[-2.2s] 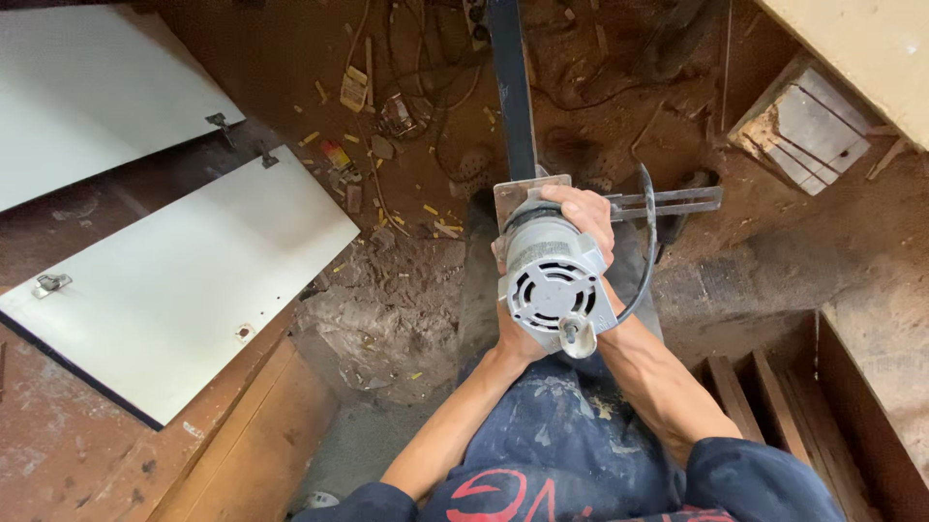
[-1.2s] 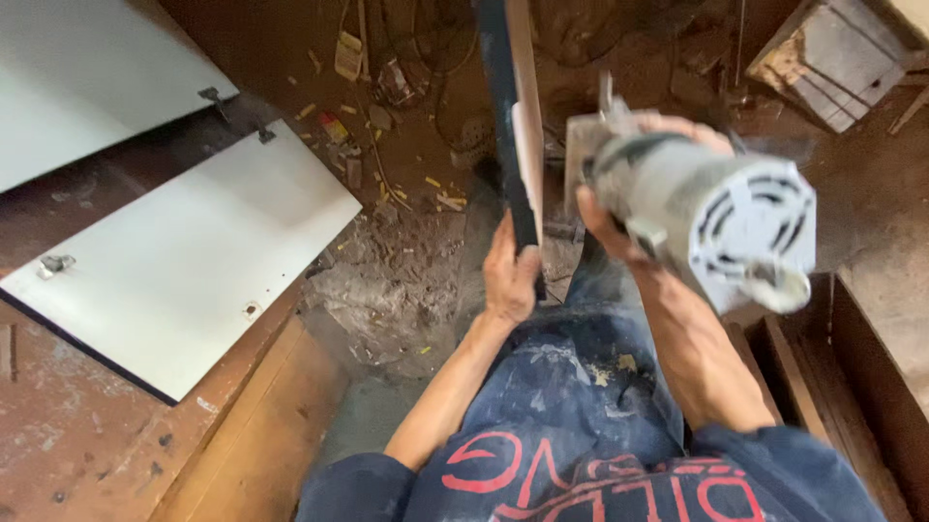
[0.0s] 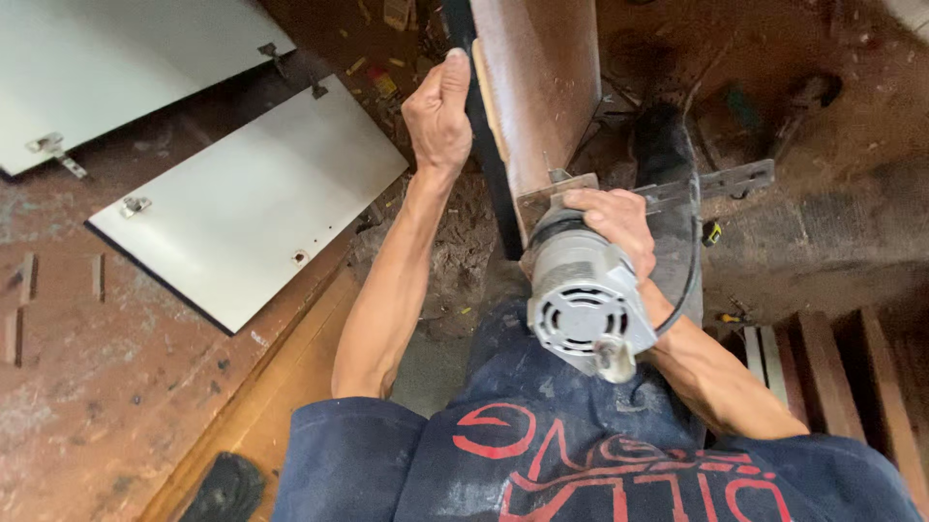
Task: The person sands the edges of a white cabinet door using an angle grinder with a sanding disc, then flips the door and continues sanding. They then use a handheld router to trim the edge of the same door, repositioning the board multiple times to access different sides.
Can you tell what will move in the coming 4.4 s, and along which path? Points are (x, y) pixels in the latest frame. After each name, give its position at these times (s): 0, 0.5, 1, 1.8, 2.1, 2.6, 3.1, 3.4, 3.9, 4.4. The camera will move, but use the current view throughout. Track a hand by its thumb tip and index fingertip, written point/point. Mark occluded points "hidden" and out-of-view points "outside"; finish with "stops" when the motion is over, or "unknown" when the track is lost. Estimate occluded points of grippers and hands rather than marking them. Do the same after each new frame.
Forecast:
grey handheld trim router: (578, 276) (514, 288) (503, 246) (590, 304) (549, 341) (559, 354) (530, 343) (527, 336) (523, 321) (514, 295)
cabinet door with black edge, one white and one brown face: (525, 94) (519, 103) (516, 80) (526, 137) (527, 152) (531, 159) (541, 157) (544, 150) (541, 145) (538, 135)
left hand: (456, 59)/(472, 97) (470, 65)/(490, 58) (471, 58)/(489, 61) (480, 111)/(494, 80) (468, 115)/(487, 85) (465, 119)/(484, 87) (480, 113)/(493, 82) (487, 114)/(503, 83) (488, 113)/(509, 97) (484, 106)/(503, 81)
right hand: (545, 250)/(589, 212) (491, 254)/(528, 237) (498, 213)/(522, 194) (543, 259)/(631, 234) (539, 306)/(566, 298) (544, 318)/(577, 312) (528, 312)/(550, 306) (524, 299)/(549, 295) (523, 286)/(544, 278) (492, 263)/(531, 247)

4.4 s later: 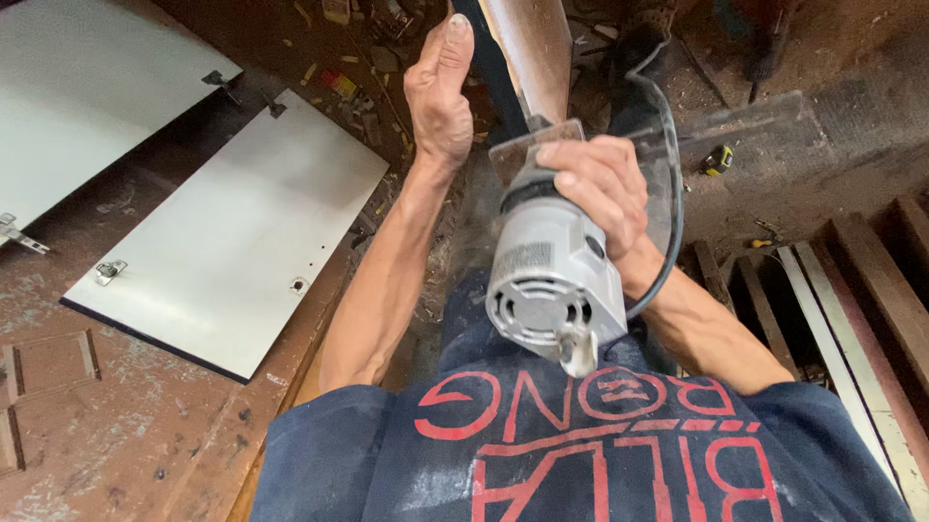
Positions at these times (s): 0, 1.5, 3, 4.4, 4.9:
grey handheld trim router: (549, 249) (547, 277) (662, 75) (408, 134) outside
cabinet door with black edge, one white and one brown face: (525, 58) (515, 33) (456, 42) outside outside
left hand: (453, 35)/(469, 3) (442, 52)/(456, 21) (436, 137)/(410, 112) (432, 130)/(458, 112) (483, 108)/(458, 69)
right hand: (510, 219)/(560, 178) (542, 231)/(567, 212) (586, 53)/outside (404, 92)/(402, 34) outside

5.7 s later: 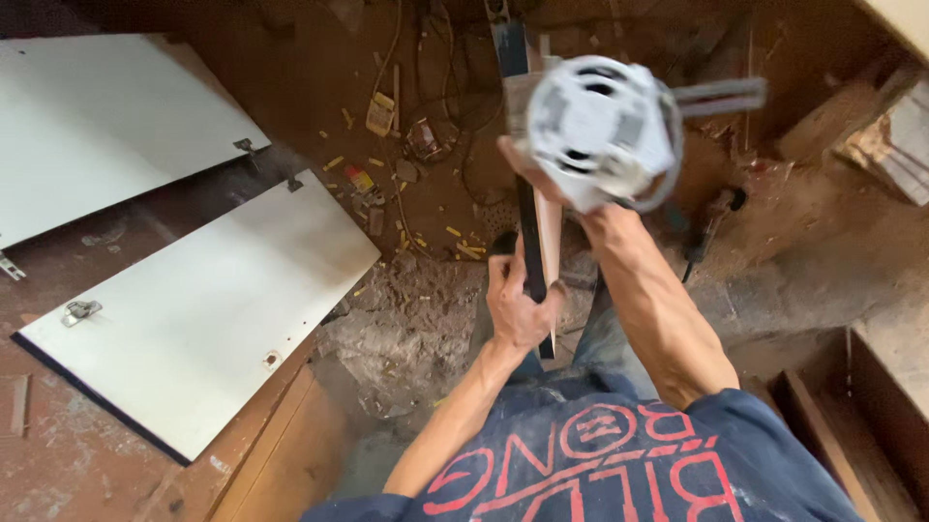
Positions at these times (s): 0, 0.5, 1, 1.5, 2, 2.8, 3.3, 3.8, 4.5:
grey handheld trim router: (588, 123) (621, 170) (514, 105) (610, 104) (545, 136) (536, 108) (531, 36) (660, 100) (528, 126)
cabinet door with black edge, one white and one brown face: (537, 210) (538, 198) (537, 214) (543, 197) (559, 248) (545, 215) (548, 181) (543, 180) (551, 237)
left hand: (552, 286)/(524, 233) (539, 235)/(510, 193) (540, 228)/(511, 191) (530, 221)/(519, 183) (535, 232)/(542, 206) (548, 232)/(521, 192) (552, 235)/(524, 184) (549, 238)/(519, 182) (555, 245)/(544, 211)
right hand: (521, 126)/(553, 75) (580, 173)/(598, 130) (515, 87)/(541, 54) (533, 98)/(593, 21) (537, 125)/(569, 71) (542, 82)/(565, 46) (492, 56)/outside (558, 103)/(620, 37) (500, 105)/(556, 43)

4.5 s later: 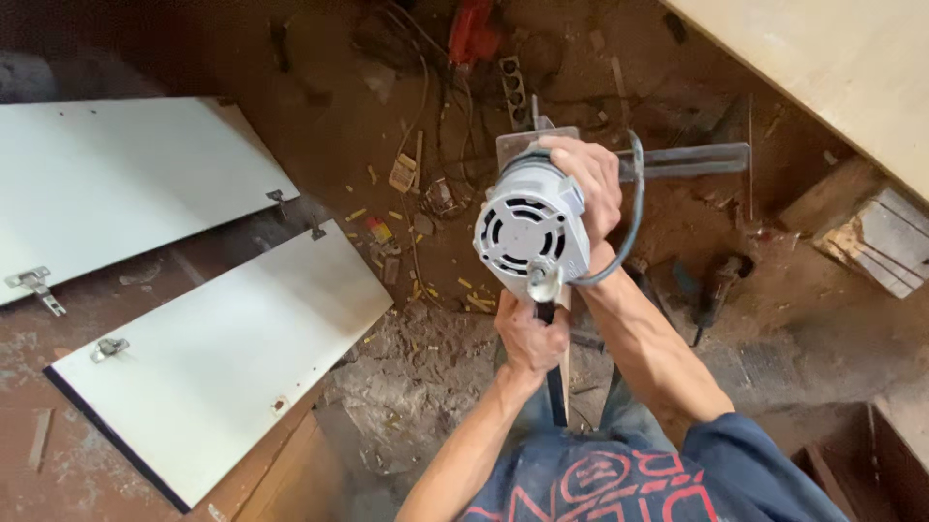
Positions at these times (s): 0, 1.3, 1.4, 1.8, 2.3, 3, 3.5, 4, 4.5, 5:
grey handheld trim router: (531, 218) (538, 203) (588, 218) (611, 199) (538, 128) (666, 203) (684, 177) (701, 186) (588, 168) (582, 144)
cabinet door with black edge, one white and one brown face: (555, 304) (550, 287) (542, 279) (544, 265) (548, 256) (550, 255) (554, 258) (563, 266) (564, 273) (564, 262)
left hand: (558, 313)/(548, 280) (550, 305)/(523, 261) (542, 307)/(524, 256) (545, 298)/(525, 255) (548, 297)/(525, 255) (515, 257)/(503, 234) (515, 152)/(499, 112) (524, 136)/(527, 118) (515, 112)/(546, 116) (494, 102)/(544, 112)
right hand: (508, 197)/(555, 156) (534, 189)/(561, 155) (543, 208)/(571, 172) (528, 205)/(569, 164) (485, 145)/(539, 100) (582, 225)/(611, 196) (591, 212)/(641, 176) (599, 223)/(647, 183) (516, 195)/(543, 165) (520, 168)/(552, 126)

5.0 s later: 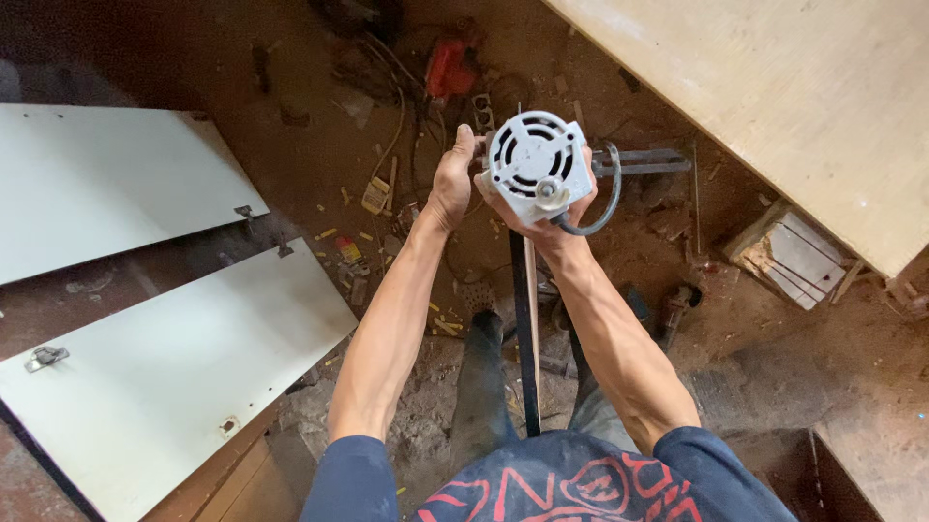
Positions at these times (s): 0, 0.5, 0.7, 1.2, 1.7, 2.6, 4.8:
grey handheld trim router: (537, 162) (636, 191) (592, 208) (578, 174) (589, 139) (567, 304) (629, 265)
cabinet door with black edge, one white and one brown face: (524, 276) (530, 281) (536, 285) (530, 286) (529, 281) (552, 254) hidden
left hand: (462, 125)/(508, 139) (512, 142)/(524, 142) (522, 148)/(531, 147) (523, 143)/(535, 137) (521, 141)/(530, 133) (563, 319)/(549, 268) unknown
right hand: (482, 181)/(511, 145) (545, 198)/(573, 171) (515, 217)/(552, 173) (506, 192)/(521, 166) (514, 163)/(540, 138) (571, 346)/(600, 294) (610, 279)/(624, 276)

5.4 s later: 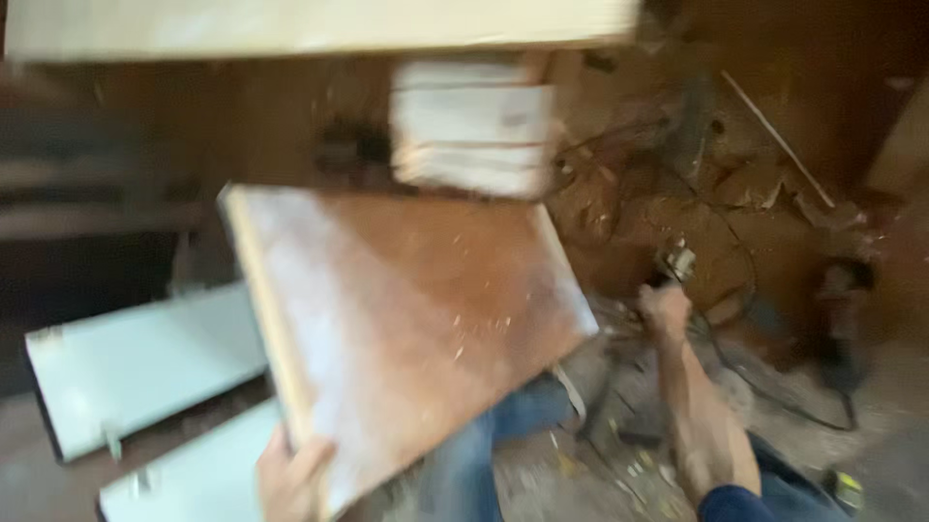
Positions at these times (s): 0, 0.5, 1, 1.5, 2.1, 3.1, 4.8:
grey handheld trim router: (674, 268) hidden hidden hidden hidden hidden outside
cabinet door with black edge, one white and one brown face: (406, 319) (342, 364) (362, 382) (268, 422) outside outside hidden
left hand: (326, 435)/(317, 408) (364, 518)/(351, 480) outside/(391, 514) outside (238, 400)/(294, 348) (88, 36)/outside unknown
right hand: (641, 285)/(657, 292) (307, 218)/(363, 241) (311, 279)/(346, 263) (211, 356)/(216, 338) outside unknown

